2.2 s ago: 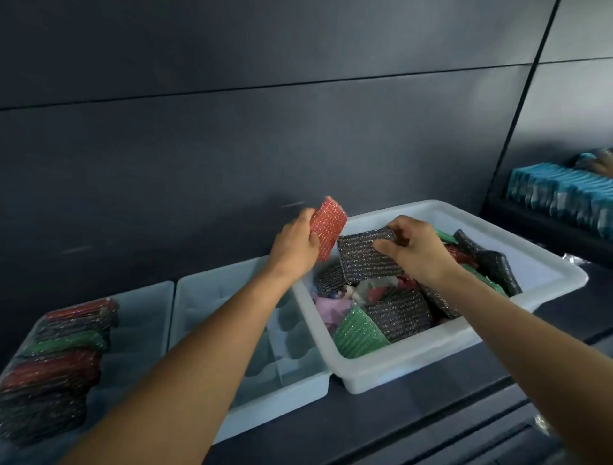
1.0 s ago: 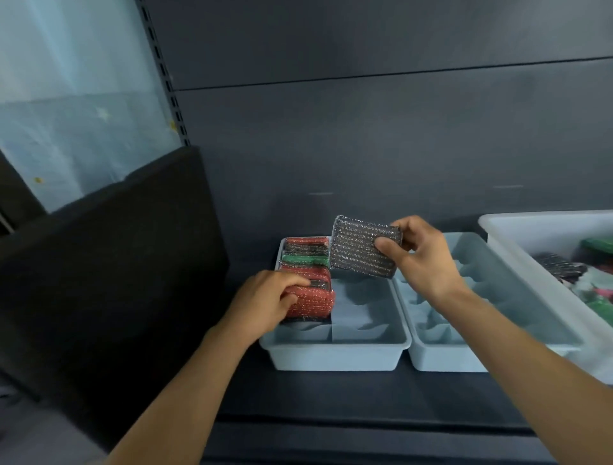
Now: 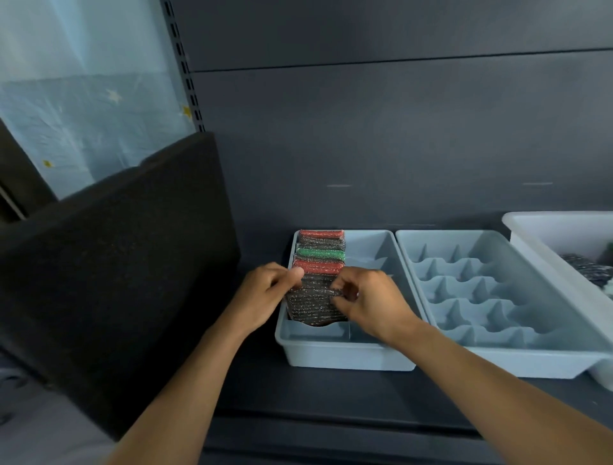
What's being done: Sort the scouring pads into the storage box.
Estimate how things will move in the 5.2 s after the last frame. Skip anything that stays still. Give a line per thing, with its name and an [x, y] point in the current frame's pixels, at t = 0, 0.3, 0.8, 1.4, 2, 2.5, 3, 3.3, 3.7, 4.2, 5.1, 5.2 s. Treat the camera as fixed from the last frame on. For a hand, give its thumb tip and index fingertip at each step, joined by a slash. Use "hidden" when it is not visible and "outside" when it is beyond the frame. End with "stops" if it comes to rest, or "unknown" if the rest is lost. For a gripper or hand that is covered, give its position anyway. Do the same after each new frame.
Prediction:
green scouring pad: outside outside outside outside outside [423, 255] [308, 304] [321, 325] [314, 324] [301, 310] stops
dark gray scouring pad: outside outside outside outside outside [498, 232] [383, 243] [376, 253] [331, 287] [301, 326] stops
left hand: [305, 268]/[304, 288] [304, 293]/[304, 290] [435, 266]/[435, 264] outside outside [426, 223]/[416, 213] [311, 305]/[317, 286] [316, 326]/[326, 313] [298, 313]/[296, 303] [294, 290]/[298, 304] [292, 312]/[294, 309] [304, 296]/[306, 291]
right hand: [336, 299]/[333, 293] [331, 308]/[335, 300] [480, 262]/[478, 257] outside outside [504, 226]/[523, 225] [393, 238]/[404, 237] [386, 249]/[396, 249] [347, 299]/[357, 288] [307, 322]/[313, 316] [324, 322]/[322, 325] [329, 311]/[325, 309]

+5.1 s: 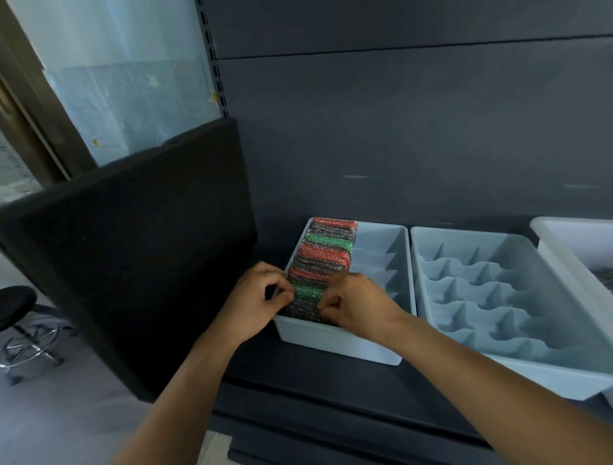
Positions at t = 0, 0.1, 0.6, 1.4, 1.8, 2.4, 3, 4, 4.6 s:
dark gray scouring pad: outside outside outside outside outside [464, 233] [276, 234] [288, 232] [369, 224]
green scouring pad: outside outside outside outside outside [553, 239] [312, 283] [284, 311] [312, 307]
left hand: [292, 295]/[294, 292] [304, 281]/[306, 276] [592, 288]/[594, 285] outside/[593, 282] outside [452, 228]/[441, 244] [266, 233]/[271, 229] [275, 230]/[284, 231] [362, 212]/[354, 193]
right hand: [320, 307]/[319, 310] [324, 297]/[321, 295] outside outside outside [548, 217]/[559, 214] [327, 285]/[336, 274] [306, 313]/[297, 312] [377, 211]/[372, 202]

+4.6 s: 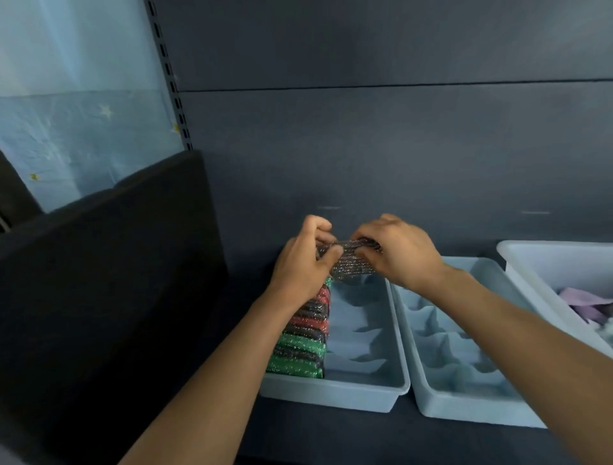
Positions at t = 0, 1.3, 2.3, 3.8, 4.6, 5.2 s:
dark gray scouring pad: hidden hidden outside [361, 267] [352, 265] [352, 265]
red scouring pad: outside outside outside [421, 223] [357, 259] [349, 274]
left hand: [342, 247]/[332, 228] [486, 287]/[477, 270] outside [359, 253]/[360, 250] [324, 242]/[334, 239] [340, 265]/[343, 258]
right hand: [357, 245]/[351, 236] [502, 270]/[493, 261] outside [441, 233]/[442, 223] [379, 259]/[373, 257] [367, 265]/[359, 262]

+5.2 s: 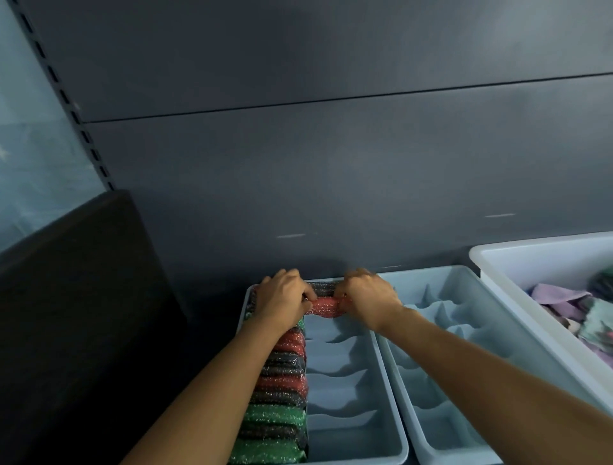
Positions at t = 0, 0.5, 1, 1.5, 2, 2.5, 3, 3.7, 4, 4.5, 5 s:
red scouring pad: [325, 307] [339, 300] stops
green scouring pad: outside outside outside [588, 265] [475, 275] [334, 306] [340, 327] [333, 312] stops
dark gray scouring pad: outside outside outside [612, 225] [529, 237] [436, 252] [440, 258] [340, 304] [322, 312] [327, 324] [333, 324]
left hand: [315, 298]/[317, 288] [484, 307]/[475, 287] outside/[589, 319] [591, 291]/[565, 253] [483, 274]/[476, 251] [334, 300]/[339, 284] [333, 329]/[335, 312] [304, 301]/[312, 302] [288, 302]/[307, 288] [301, 303]/[310, 285] [504, 317]/[508, 290]
right hand: [343, 295]/[334, 291] [498, 293]/[487, 279] outside outside [560, 222]/[559, 233] [456, 234]/[462, 244] [459, 241]/[464, 249] [358, 295]/[357, 285] [338, 295]/[329, 286] [346, 321]/[342, 294] [532, 324]/[522, 310]

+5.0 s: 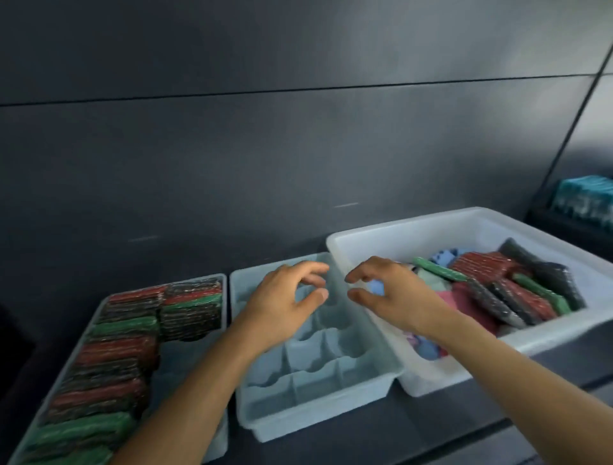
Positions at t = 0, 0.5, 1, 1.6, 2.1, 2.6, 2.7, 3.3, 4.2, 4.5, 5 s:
green scouring pad: [440, 269] [442, 271] [441, 260] [347, 244] [187, 296] [207, 313] [206, 315] [195, 317] stops
dark gray scouring pad: [493, 303] [502, 311] [501, 290] [416, 253] [308, 247] [293, 254] [293, 257] [202, 298] [197, 336] stops
left hand: [324, 290]/[329, 267] [446, 271]/[445, 250] [442, 252]/[437, 251] [338, 239]/[341, 244] [168, 298]/[174, 275] [195, 301]/[203, 288] [193, 305]/[197, 293] [174, 323]/[183, 307] [183, 304]/[191, 280] [320, 277]/[322, 261] [463, 261]/[464, 250]
right hand: [350, 293]/[346, 282] [471, 285]/[489, 279] [489, 265]/[522, 272] [428, 223]/[430, 235] [313, 239]/[311, 227] [301, 246]/[296, 234] [300, 248]/[295, 237] [215, 313]/[217, 302] [232, 310]/[228, 286] [360, 266]/[356, 257] [529, 241]/[515, 233]

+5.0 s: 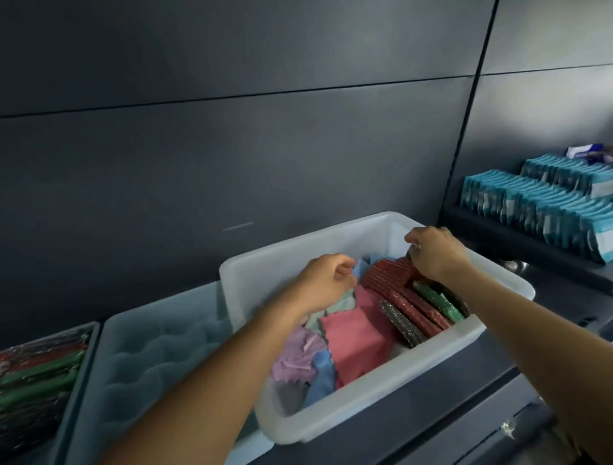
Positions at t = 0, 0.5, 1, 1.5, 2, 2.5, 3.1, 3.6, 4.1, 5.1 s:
red scouring pad: [388, 275] [386, 278] [301, 266] [148, 303] outside [42, 431] [7, 434] stops
dark gray scouring pad: [416, 257] [411, 258] [349, 237] [238, 266] [125, 298] [101, 323] [41, 415] [30, 440] [10, 445] [10, 445]
red scouring pad: hidden [406, 277] [339, 272] [281, 328] [281, 328] [281, 328] [281, 328] [281, 328] [289, 328] [304, 329]
dark gray scouring pad: [402, 323] [402, 323] [402, 323] [402, 323] [402, 323] [402, 323] [402, 323] [402, 323] [402, 323] [361, 294]
left hand: [351, 279]/[354, 265] [379, 274]/[392, 261] [299, 256]/[296, 247] [119, 290]/[122, 275] outside [20, 435]/[40, 403] outside outside [142, 367]/[149, 341] [297, 318]/[305, 293]
right hand: [416, 248]/[407, 240] [418, 258]/[424, 254] [362, 241]/[365, 243] [237, 267]/[237, 270] [113, 303]/[111, 305] [79, 330]/[73, 331] outside outside [188, 361]/[184, 338] [353, 276]/[375, 282]

